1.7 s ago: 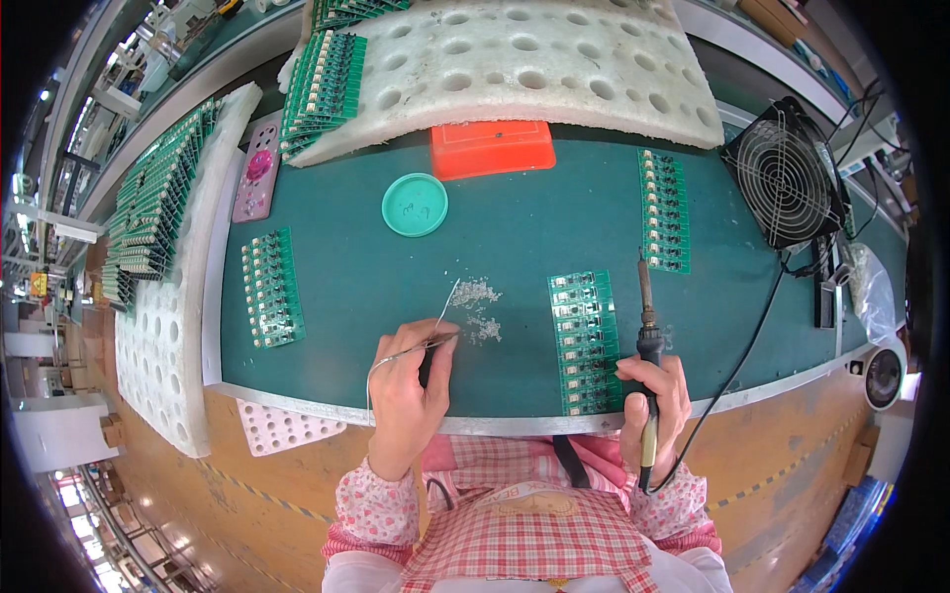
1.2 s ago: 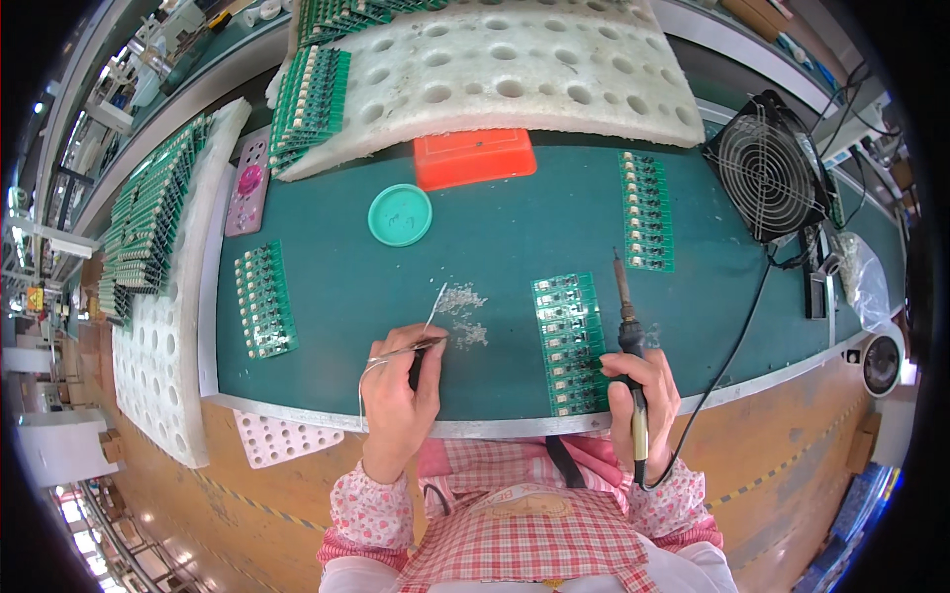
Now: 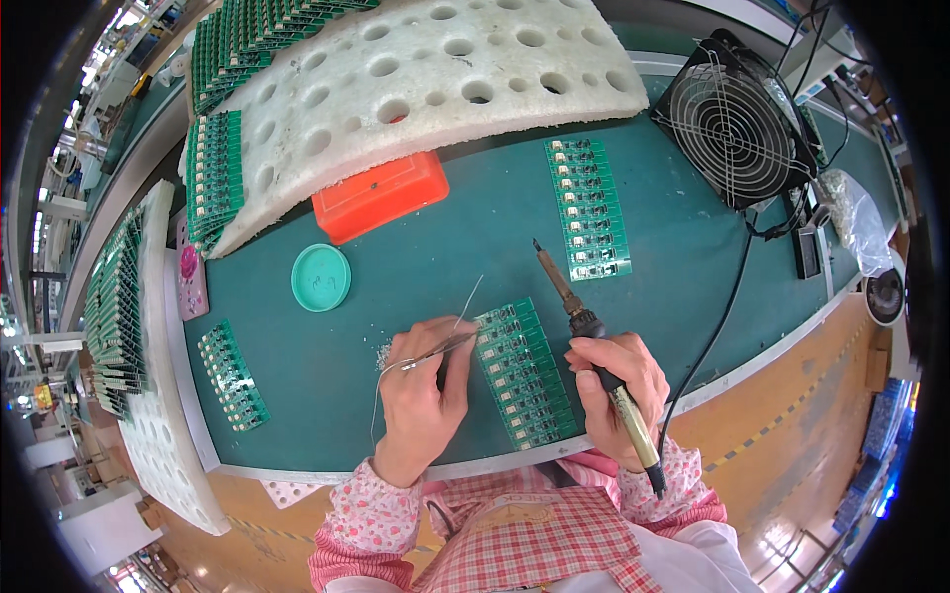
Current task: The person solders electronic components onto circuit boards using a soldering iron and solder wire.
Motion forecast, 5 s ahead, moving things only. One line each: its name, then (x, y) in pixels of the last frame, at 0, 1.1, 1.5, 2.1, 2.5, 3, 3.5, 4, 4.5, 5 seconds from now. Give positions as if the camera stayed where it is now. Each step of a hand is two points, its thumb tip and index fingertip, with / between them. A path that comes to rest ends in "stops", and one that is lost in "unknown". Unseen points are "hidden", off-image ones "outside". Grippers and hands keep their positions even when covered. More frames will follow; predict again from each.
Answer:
soldering iron: (595, 348) (594, 350) (592, 351) (586, 379) (573, 399) (601, 390) (608, 394) (563, 357) stops
metal tweezers: (439, 348) (441, 350) (441, 352) (446, 348) (446, 348) (447, 347) (378, 352) (385, 369) (382, 376) (375, 365)
solder wire: (439, 344) (444, 341) (442, 343) (447, 342) (448, 342) (447, 342) (381, 347) (386, 360) (391, 363) (380, 357)
left hand: (461, 345)/(465, 333) (465, 343)/(467, 330) (463, 343)/(469, 330) (464, 342)/(463, 341) (464, 345)/(469, 330) (464, 345)/(467, 334) (421, 353)/(418, 339) (404, 364)/(404, 355) stops
right hand: (567, 367)/(577, 342) (586, 370)/(594, 342) (582, 372)/(592, 346) (557, 375)/(566, 363) (545, 395)/(545, 384) (573, 391)/(582, 379) (581, 391)/(591, 379) (536, 383)/(534, 353) stops

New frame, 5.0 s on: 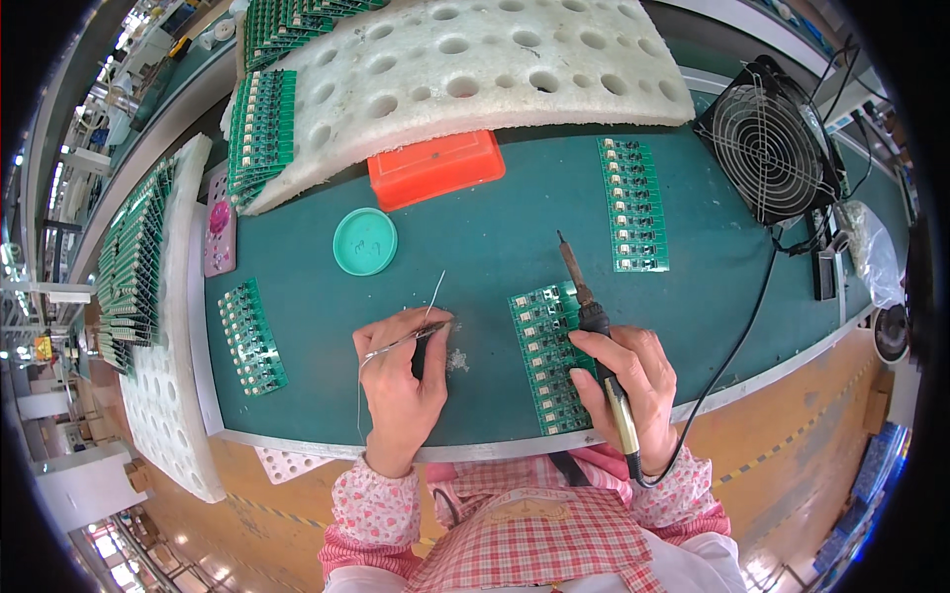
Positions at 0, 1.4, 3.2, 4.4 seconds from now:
soldering iron: (601, 345) hidden (606, 350) (638, 379)
metal tweezers: (410, 337) (416, 333) (480, 346) (485, 345)
solder wire: (416, 329) (419, 326) (469, 345) (470, 349)
left hand: (438, 333)/(439, 327) (440, 328)/(444, 317) (502, 337)/(505, 331) (508, 338)/(509, 332)

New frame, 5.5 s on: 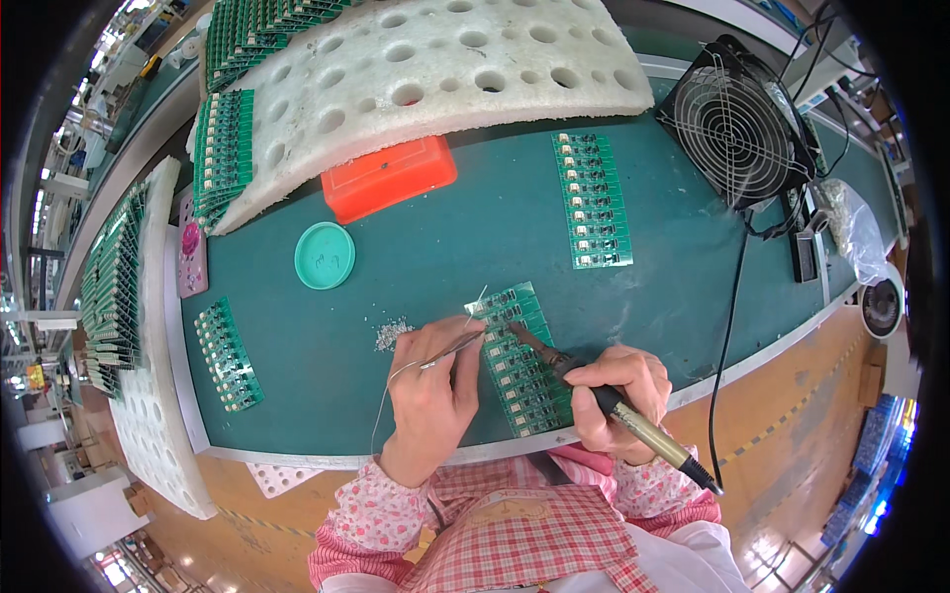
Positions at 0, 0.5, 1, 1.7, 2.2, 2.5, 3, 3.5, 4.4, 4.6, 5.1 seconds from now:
soldering iron: (598, 390) (607, 390) (610, 385) (607, 384) (618, 393) (616, 393) (610, 394) (602, 394) (600, 395) (590, 399) (579, 405)
metal tweezers: (451, 350) (425, 354) (373, 359) (376, 355) (430, 364) (445, 366) (447, 368) (450, 365) stops
solder wire: (438, 354) (420, 350) (375, 351) (377, 350) (423, 364) (431, 368) stops
left hand: (470, 344)/(474, 337) (453, 346)/(453, 339) (404, 351)/(403, 344) (404, 346)/(403, 344) (457, 358)/(458, 352) (470, 357)/(475, 344) stops
right hand: (567, 382)/(574, 375) (577, 386)/(590, 377) (581, 386)/(599, 375) (582, 385)/(599, 374) (592, 390)/(607, 379) (587, 392)/(604, 380) (586, 393)/(601, 382) (572, 399)/(595, 383) (580, 394)/(588, 381) (570, 392)/(576, 382) (553, 402)/(559, 392)

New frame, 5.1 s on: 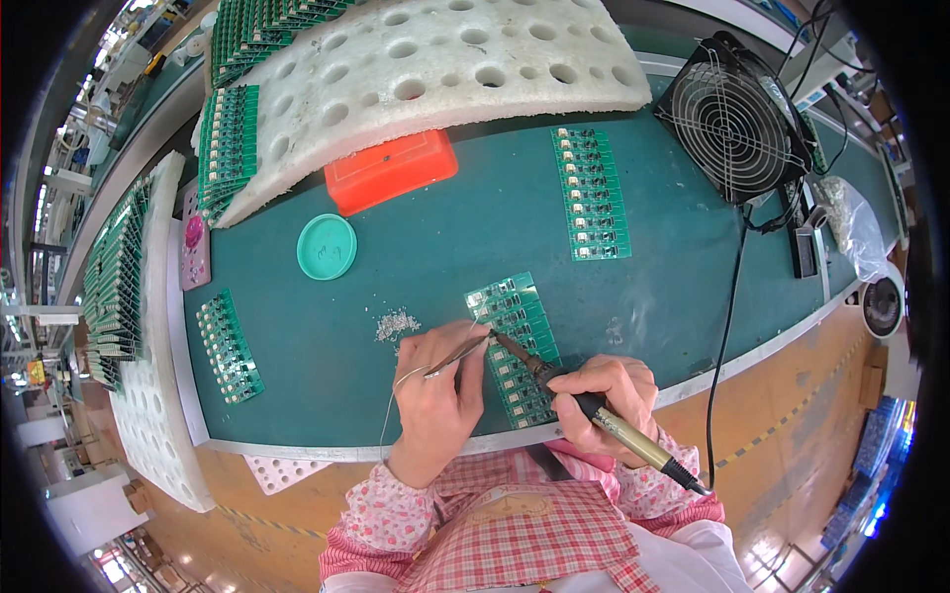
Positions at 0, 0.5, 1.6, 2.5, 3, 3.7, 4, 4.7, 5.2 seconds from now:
soldering iron: (579, 396) (610, 391) (618, 380) (620, 391) (617, 390) (607, 399) (601, 394) (597, 405) (589, 404)
metal tweezers: (454, 356) (454, 355) hidden (423, 371) (450, 370) (453, 371) (455, 368) stops
solder wire: (432, 364) (432, 364) hidden (412, 370) (428, 377) stops
right hand: (552, 394)/(559, 382) (581, 385)/(596, 376) (592, 378)/(607, 368) (594, 385)/(610, 376) (588, 388)/(605, 376) (580, 402)/(601, 386) (571, 402)/(593, 385) (576, 406)/(588, 393) (563, 404)/(572, 390)

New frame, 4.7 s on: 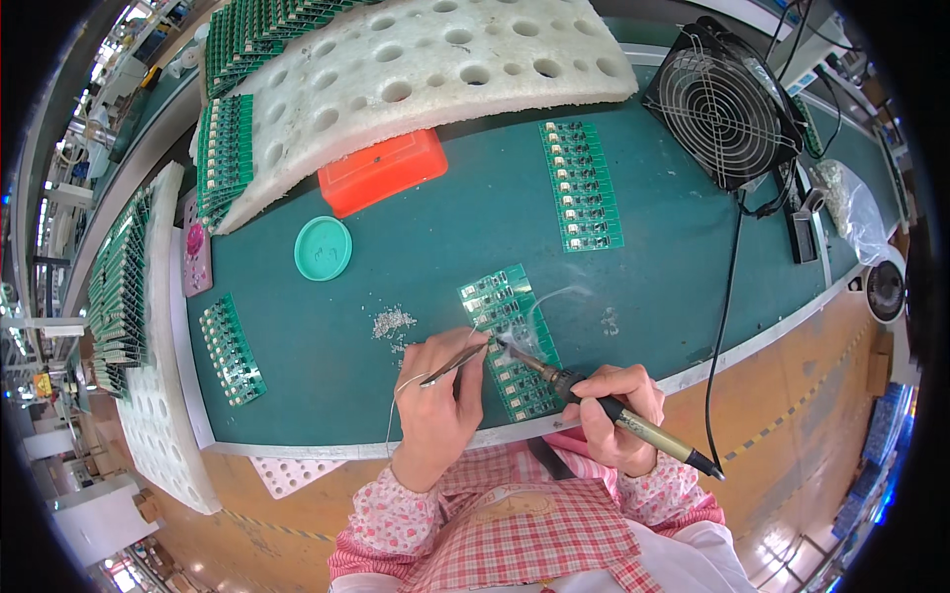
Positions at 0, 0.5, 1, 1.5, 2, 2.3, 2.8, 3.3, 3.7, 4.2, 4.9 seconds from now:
soldering iron: (594, 396) (586, 396) (604, 397) (555, 349) (566, 350) (567, 351) (566, 351) (567, 353) (567, 353) (566, 354) (589, 373)
metal tweezers: (454, 363) (458, 364) (459, 364) (369, 365) (373, 368) (376, 370) (379, 368) (377, 366) (374, 367) (373, 368) (416, 381)
solder wire: (423, 375) (424, 375) (423, 374) (355, 375) (356, 375) (359, 382) (360, 379) (360, 379) (357, 379) (357, 380) (396, 391)
left hand: (474, 353)/(477, 343) (475, 353)/(480, 337) (477, 352)/(482, 336) (404, 354)/(402, 345) (401, 359)/(398, 353) (401, 355)/(402, 352) (403, 355)/(403, 351) (402, 354)/(404, 352) (401, 356)/(399, 356) (400, 356)/(398, 353) (450, 366)/(453, 356)
right hand: (573, 398)/(584, 384) (560, 396)/(568, 382) (575, 397)/(587, 386) (534, 385)/(535, 343) (539, 386)/(544, 345) stops

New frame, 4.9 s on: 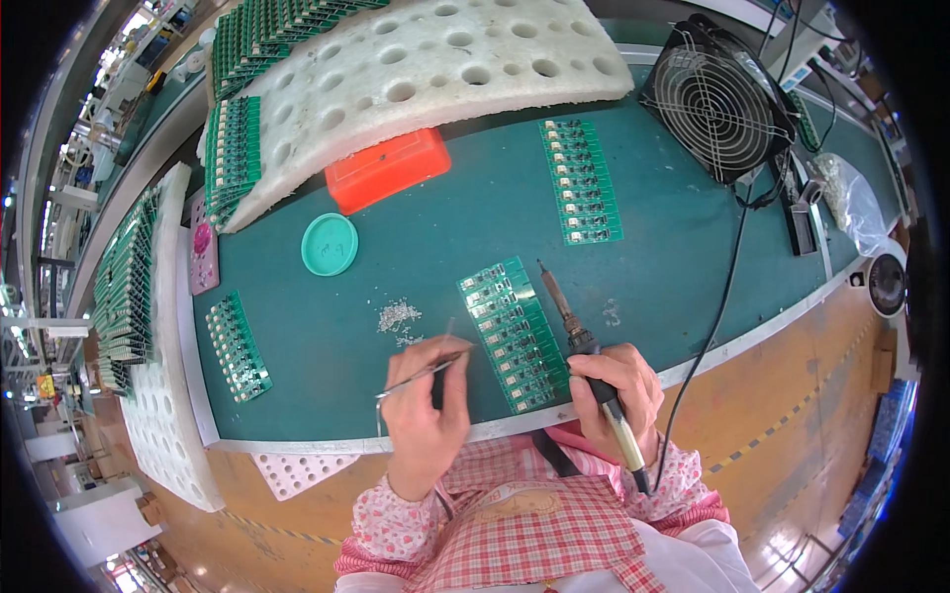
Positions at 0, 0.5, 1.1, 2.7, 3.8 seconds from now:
soldering iron: (592, 365) (590, 371) (587, 372) (593, 396) (586, 378)
metal tweezers: (420, 375) (453, 375) (454, 377) (464, 376) (459, 368)
solder wire: (401, 385) (429, 388) stops
left hand: (454, 360)/(457, 350) (478, 364)/(482, 350) stops
right hand: (564, 377)/(574, 355) (567, 381)/(577, 365) (564, 383)/(576, 366) (563, 393)/(573, 382) (561, 391)/(572, 366)

